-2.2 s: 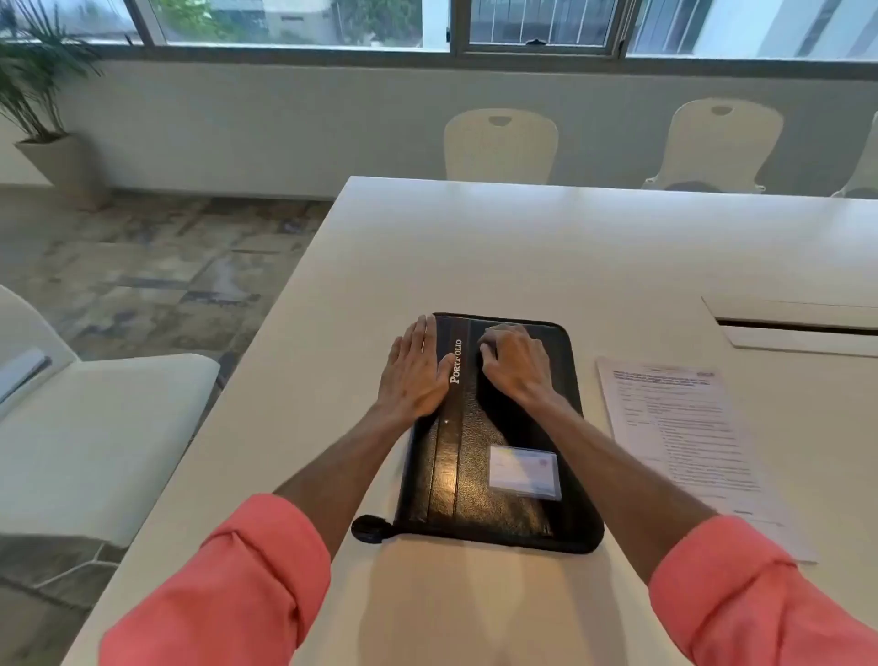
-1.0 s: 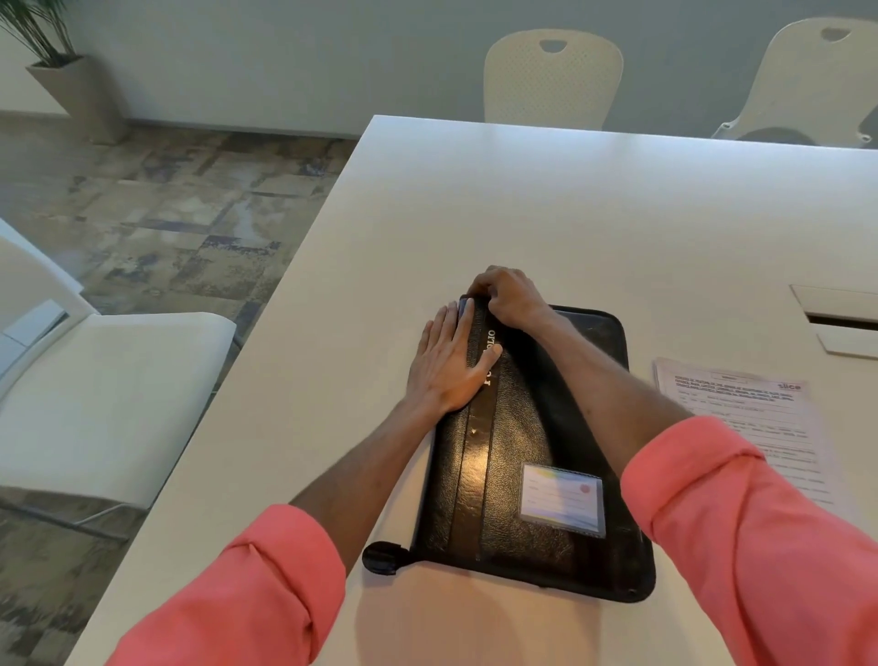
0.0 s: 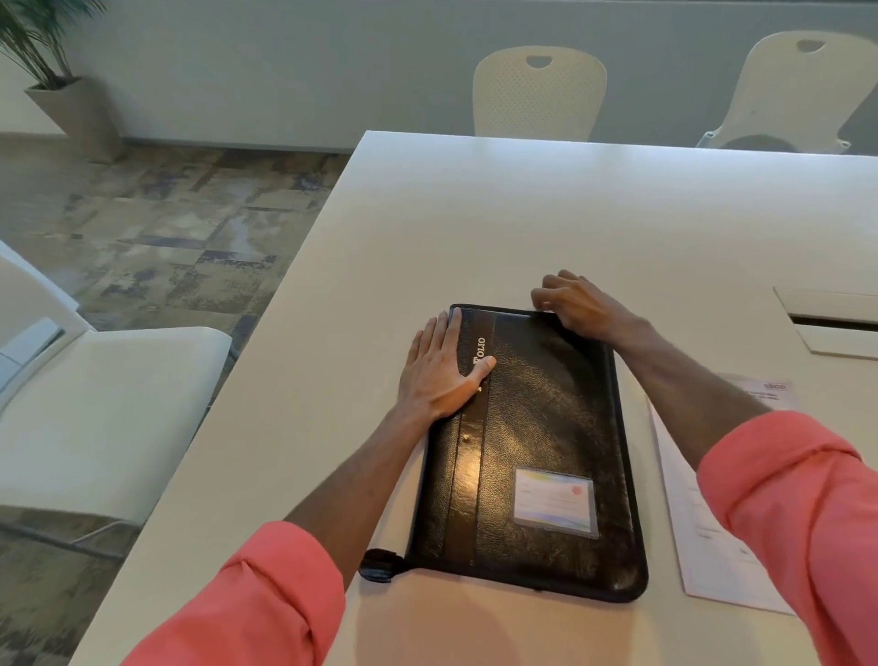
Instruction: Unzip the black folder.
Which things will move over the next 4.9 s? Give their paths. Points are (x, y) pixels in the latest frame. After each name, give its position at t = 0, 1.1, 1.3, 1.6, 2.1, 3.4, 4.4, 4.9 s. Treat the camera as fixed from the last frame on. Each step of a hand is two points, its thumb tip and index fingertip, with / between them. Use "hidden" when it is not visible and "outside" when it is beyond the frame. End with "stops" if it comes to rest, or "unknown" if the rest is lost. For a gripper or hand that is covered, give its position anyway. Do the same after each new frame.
left hand: (490, 357)/(453, 307) (491, 358)/(453, 313) (492, 360)/(454, 315) (492, 360)/(454, 316) (485, 449)/(481, 392) (482, 456)/(480, 401) stops
right hand: (554, 297)/(548, 307) (634, 388)/(630, 381) (634, 415)/(632, 410) (637, 458)/(638, 457) (639, 455)/(638, 452) (577, 615)/(581, 615) (464, 605)/(466, 602) (439, 607)/(440, 605)

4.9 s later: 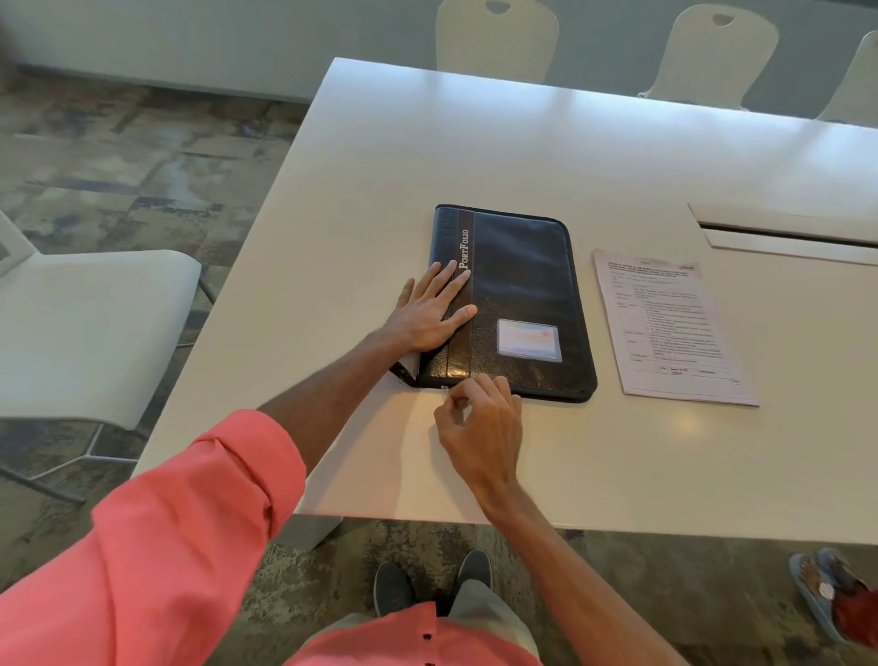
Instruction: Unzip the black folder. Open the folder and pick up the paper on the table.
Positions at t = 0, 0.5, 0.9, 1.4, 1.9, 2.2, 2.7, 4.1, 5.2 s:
black zippered portfolio folder: (506, 301) (507, 300) (504, 300) (506, 301) (513, 292) (515, 276) (451, 280) (419, 295) (412, 291)
left hand: (471, 306)/(464, 270) (471, 306)/(464, 269) (467, 298)/(437, 257) (478, 300)/(446, 256) (511, 279)/(484, 234) (539, 215)/(518, 177) (420, 140)/(413, 122) (342, 236)/(304, 206) (652, 315)/(640, 278)
right hand: (448, 408)/(450, 406) (410, 407)/(411, 407) (497, 336)/(500, 349) (576, 320)/(589, 321) (584, 296)/(587, 300) (579, 206)/(570, 222) (431, 146)/(412, 153) (370, 286)/(372, 250) (709, 317)/(723, 298)

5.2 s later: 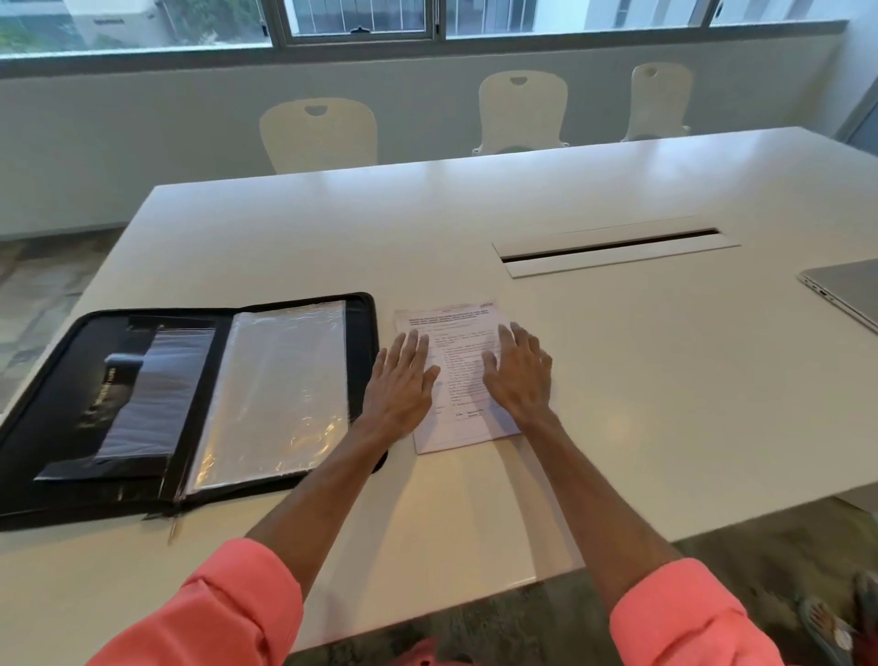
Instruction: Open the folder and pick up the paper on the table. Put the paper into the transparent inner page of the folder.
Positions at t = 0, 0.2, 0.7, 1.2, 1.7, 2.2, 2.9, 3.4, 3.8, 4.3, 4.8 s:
printed paper document: (458, 373) (463, 375) (471, 365) (466, 322) (480, 268) (470, 275) (350, 268) (267, 285) (261, 272) (326, 206) (323, 203)
left hand: (435, 365)/(422, 332) (443, 377)/(428, 344) (443, 378)/(429, 344) (423, 310)/(375, 300) (431, 264)/(423, 252) (428, 296)/(435, 288) (310, 278)/(320, 276) (227, 294)/(239, 290) (222, 283)/(232, 280) (269, 324)/(274, 306) (271, 333)/(268, 308)
right hand: (491, 352)/(504, 329) (500, 353)/(516, 339) (502, 337)/(507, 338) (510, 297)/(517, 302) (526, 266)/(521, 255) (509, 293)/(506, 283) (400, 254)/(390, 251) (310, 278)/(306, 273) (303, 268)/(302, 268) (357, 236)/(358, 231) (354, 237)/(352, 230)

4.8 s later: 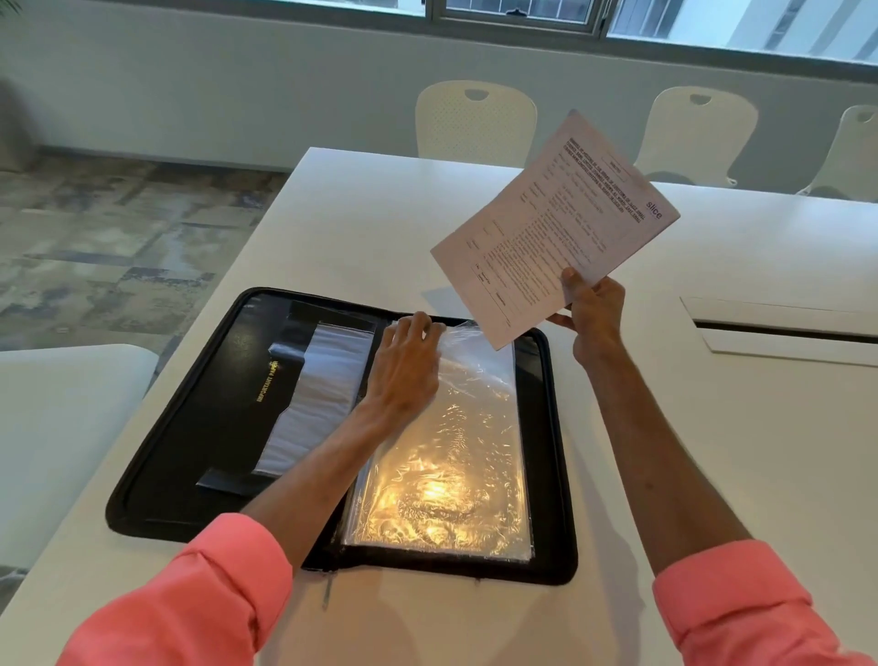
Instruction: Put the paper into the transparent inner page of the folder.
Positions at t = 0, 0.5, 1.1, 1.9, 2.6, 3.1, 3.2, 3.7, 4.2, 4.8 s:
printed paper document: (554, 229) (541, 200) (506, 199) (497, 243) (481, 257) (475, 280) (477, 276) (485, 261) (479, 260) (462, 283)
left hand: (436, 356)/(440, 327) (435, 356)/(440, 339) (443, 355)/(444, 331) (447, 349)/(447, 323) (398, 317)/(402, 303) (399, 318)/(400, 309) (399, 314)/(399, 307) (399, 318)/(403, 305) (396, 314)/(397, 305) (445, 329)/(439, 324)
right hand: (567, 273)/(569, 265) (552, 246)/(552, 240) (526, 245)/(521, 240) (528, 263)/(520, 255) (516, 269)/(510, 265) (519, 287)/(511, 283) (518, 287)/(511, 283) (517, 283)/(512, 276) (513, 279)/(508, 272) (496, 286)/(492, 280)

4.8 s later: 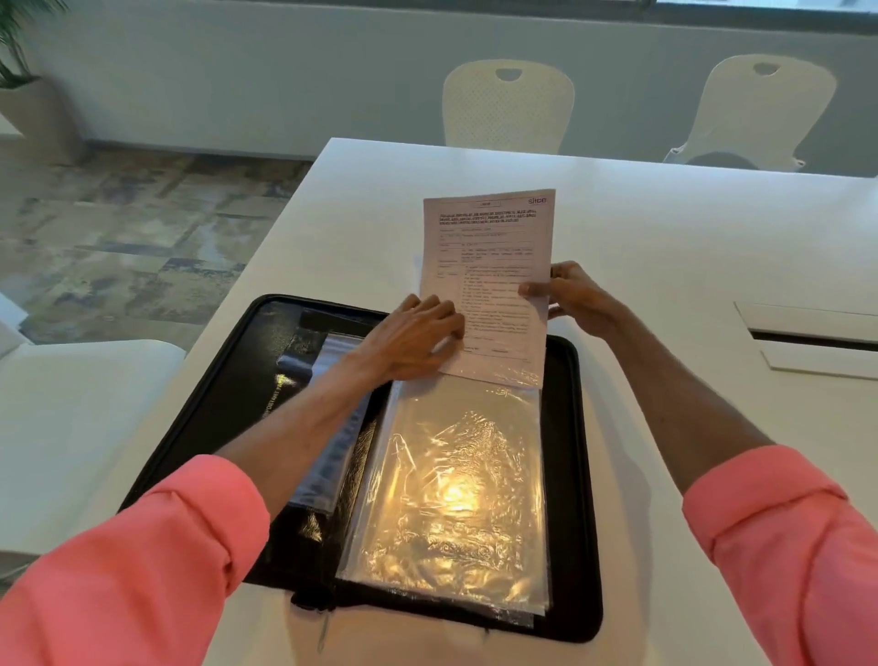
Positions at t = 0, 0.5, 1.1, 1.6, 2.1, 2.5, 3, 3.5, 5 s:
printed paper document: (483, 288) (482, 306) (479, 317) (472, 350) (472, 362) (466, 402) (458, 447) (457, 463) (456, 472)
left hand: (462, 341)/(457, 334) (520, 338)/(516, 335) (472, 336)/(468, 330) (462, 332)/(461, 328) (466, 333)/(461, 327) (470, 329)/(462, 324) (468, 320)/(466, 316) (468, 321)/(469, 315) (375, 444)/(369, 394)
right hand: (521, 292)/(516, 284) (520, 309)/(515, 298) (533, 277)/(524, 276) (525, 309)/(517, 300) (528, 279)/(519, 274) (511, 310)/(507, 306) (494, 333)/(497, 341) (499, 344)/(493, 351) (424, 418)/(431, 363)

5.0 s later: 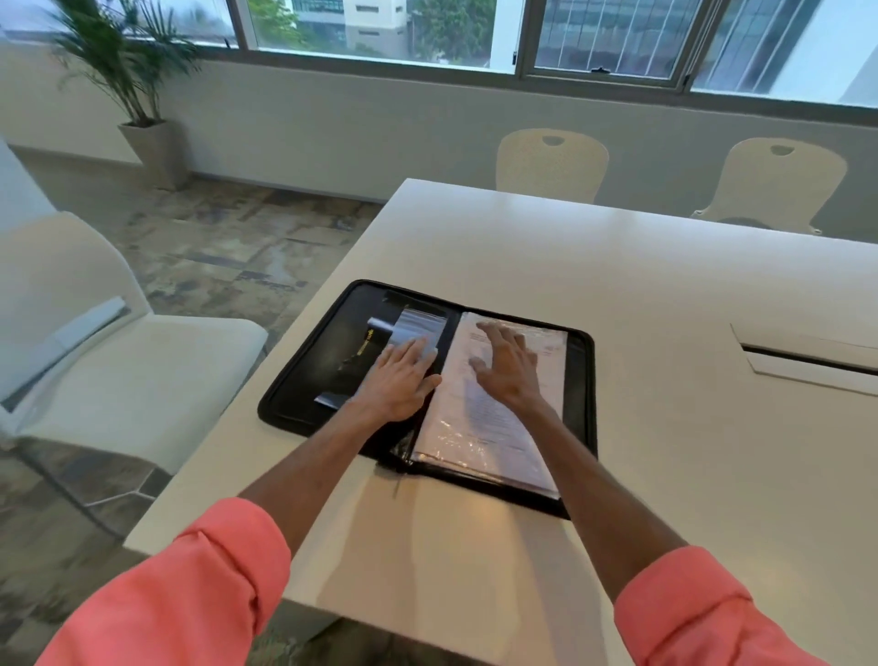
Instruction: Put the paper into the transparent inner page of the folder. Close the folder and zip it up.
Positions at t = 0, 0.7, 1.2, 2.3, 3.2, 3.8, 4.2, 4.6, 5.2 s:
black zippered portfolio folder: (436, 384) (425, 386) (420, 380) (522, 397) (515, 401) (509, 411) stops
left hand: (437, 375)/(434, 345) (304, 353)/(292, 347) (299, 299)/(310, 301) (512, 413)/(516, 373) (476, 420)/(486, 389) (389, 475)/(408, 460) (390, 467)/(409, 457) (397, 467)/(420, 444) (392, 468)/(422, 440)
right hand: (474, 359)/(482, 324) (351, 370)/(368, 346) (362, 343)/(375, 324) (591, 399)/(586, 403) (528, 420)/(541, 391) (405, 476)/(414, 496) (405, 491)/(412, 490) (418, 477)/(422, 483) (490, 501)/(491, 509)

